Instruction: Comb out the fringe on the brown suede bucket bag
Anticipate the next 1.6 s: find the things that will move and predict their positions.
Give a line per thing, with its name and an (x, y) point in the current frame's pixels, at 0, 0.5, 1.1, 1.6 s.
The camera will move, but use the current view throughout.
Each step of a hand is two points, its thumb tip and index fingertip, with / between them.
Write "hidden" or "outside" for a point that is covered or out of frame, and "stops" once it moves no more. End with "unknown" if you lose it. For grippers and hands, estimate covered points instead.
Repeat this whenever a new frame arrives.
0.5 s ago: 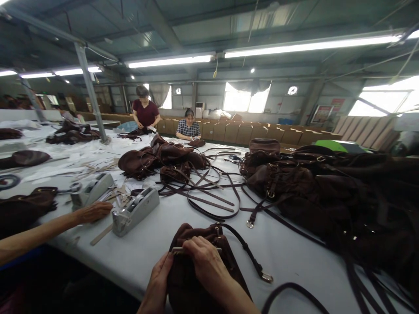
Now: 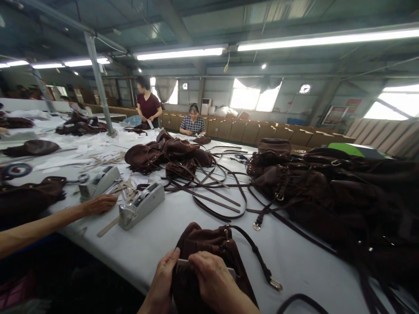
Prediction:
brown suede fringed bucket bag: (206, 262) (198, 254) (201, 249) (199, 249)
small pale comb: (196, 266) (191, 263) (184, 260) (203, 267)
left hand: (183, 247)/(185, 253) (172, 228)/(177, 225) (178, 233)/(183, 232) (178, 230)/(185, 227)
right hand: (198, 264)/(189, 270) (191, 281)/(189, 282) (194, 259)/(185, 262) (211, 256)/(206, 260)

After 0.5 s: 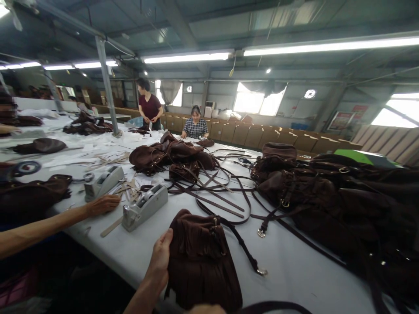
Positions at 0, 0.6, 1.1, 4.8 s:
brown suede fringed bucket bag: (202, 260) (206, 255) (204, 255) (211, 271)
small pale comb: (195, 270) (189, 266) (207, 274) (249, 295)
left hand: (176, 232)/(181, 229) (183, 237)/(187, 237) (182, 234)/(189, 232) (187, 236)/(184, 230)
right hand: (195, 289)/(194, 289) (198, 265)/(190, 268) (217, 263)/(210, 267) (236, 288)/(240, 280)

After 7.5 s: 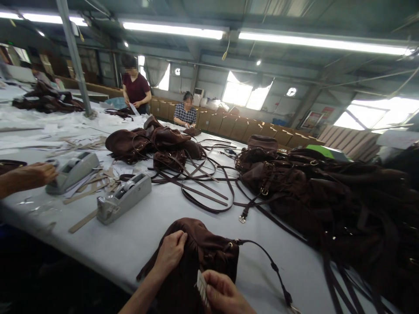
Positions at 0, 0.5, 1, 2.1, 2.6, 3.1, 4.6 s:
brown suede fringed bucket bag: (193, 264) (197, 263) (199, 261) (191, 267) (191, 268) (194, 275) (194, 269)
small pale comb: (203, 288) (204, 280) (204, 273) (180, 276) (200, 286) (218, 277) (191, 256)
left hand: (185, 232)/(184, 244) (205, 278)/(200, 278) (200, 253)/(200, 261) (162, 258)/(167, 268) (177, 261)/(182, 251) (197, 250)/(194, 264) (176, 281)/(182, 280)

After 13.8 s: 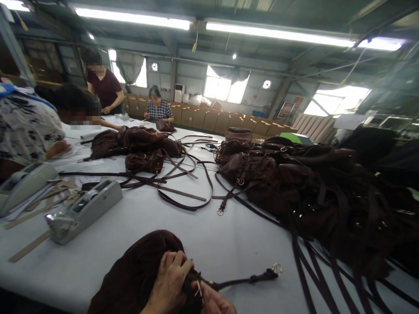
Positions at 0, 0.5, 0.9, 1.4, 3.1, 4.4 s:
brown suede fringed bucket bag: (147, 276) (147, 275) (144, 272) (150, 266) (146, 266) hidden
small pale comb: hidden (225, 274) (194, 250) (191, 260) (213, 253) (235, 250)
left hand: (186, 281)/(194, 268) (183, 257)/(188, 255) (178, 245)/(181, 258) (169, 227)/(169, 240) (172, 237)/(174, 249) unknown

